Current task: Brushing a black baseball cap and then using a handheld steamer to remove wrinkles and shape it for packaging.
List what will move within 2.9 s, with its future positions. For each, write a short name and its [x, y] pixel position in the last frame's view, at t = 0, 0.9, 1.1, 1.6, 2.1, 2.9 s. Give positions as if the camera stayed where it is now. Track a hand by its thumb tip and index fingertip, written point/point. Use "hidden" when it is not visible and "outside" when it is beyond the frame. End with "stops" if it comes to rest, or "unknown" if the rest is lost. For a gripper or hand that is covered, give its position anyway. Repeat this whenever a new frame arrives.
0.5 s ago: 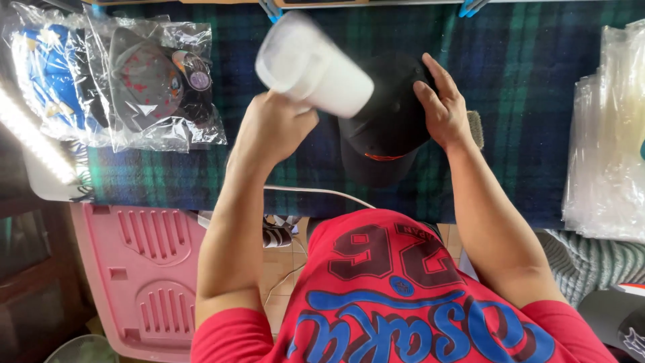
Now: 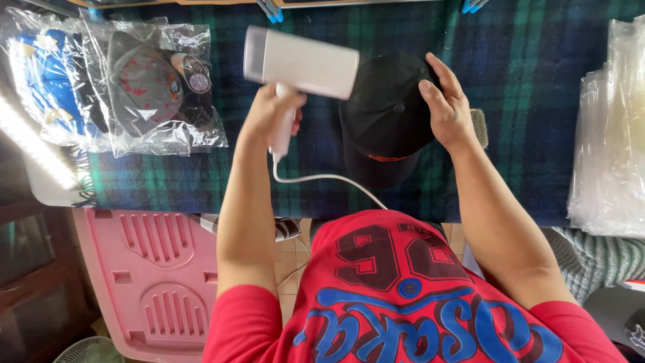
white handheld steamer: [298, 69] [187, 100] [254, 109] [267, 107] stops
wooden bristle brush: [479, 130] [473, 137] [487, 131] [416, 122] [437, 65] [415, 75]
left hand: [303, 101]/[297, 102] [202, 141]/[194, 148] [255, 135]/[250, 132] [281, 129]/[262, 130] [356, 157]/[353, 154] [351, 140]/[332, 117]
right hand: [426, 82]/[430, 56] [470, 158]/[497, 141] [481, 160]/[501, 146] [436, 160]/[440, 141] [458, 86]/[450, 72] [449, 100]/[442, 86]

